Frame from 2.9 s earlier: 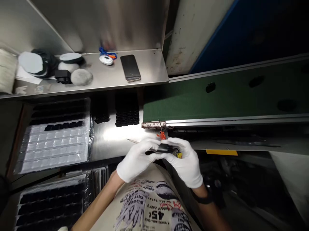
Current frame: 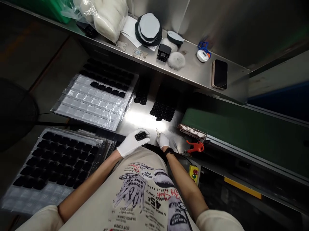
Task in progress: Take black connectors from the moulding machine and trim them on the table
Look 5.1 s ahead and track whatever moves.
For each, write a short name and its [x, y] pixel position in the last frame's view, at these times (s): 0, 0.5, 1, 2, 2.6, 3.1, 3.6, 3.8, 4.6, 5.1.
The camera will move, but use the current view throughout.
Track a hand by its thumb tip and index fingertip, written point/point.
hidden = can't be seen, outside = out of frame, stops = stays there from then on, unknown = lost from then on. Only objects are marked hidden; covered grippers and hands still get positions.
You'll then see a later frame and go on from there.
black plastic connector: [141, 136] [144, 149] [149, 162] [154, 185] [167, 228] outside outside outside outside outside
white-handled trimming knife: hidden [165, 138] [160, 167] [165, 195] outside outside outside outside outside outside
left hand: [150, 139]/[149, 135] [156, 159]/[157, 150] [160, 180]/[163, 166] [162, 203]/[158, 198] outside outside outside outside outside outside

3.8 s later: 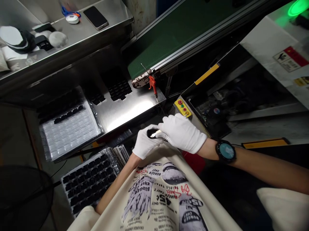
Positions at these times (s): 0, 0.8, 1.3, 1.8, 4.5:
black plastic connector: [152, 133] [153, 134] [145, 128] [122, 105] [115, 101]
white-handled trimming knife: [158, 133] [164, 132] [154, 127] [128, 101] [139, 99]
left hand: [160, 140]/[162, 132] [170, 143]/[165, 132] [160, 137]/[158, 126] [130, 107]/[131, 101] [117, 107]/[112, 104]
right hand: [157, 132]/[164, 130] [160, 131]/[173, 129] [148, 124]/[158, 123] [117, 94]/[127, 97] unknown

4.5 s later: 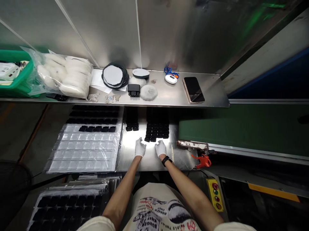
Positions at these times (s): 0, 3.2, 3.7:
white-handled trimming knife: [172, 153] [177, 167] [182, 219]
black plastic connector: hidden [153, 193] [163, 215]
left hand: [145, 145]/[142, 138] [166, 207]/[161, 183] outside/[176, 210]

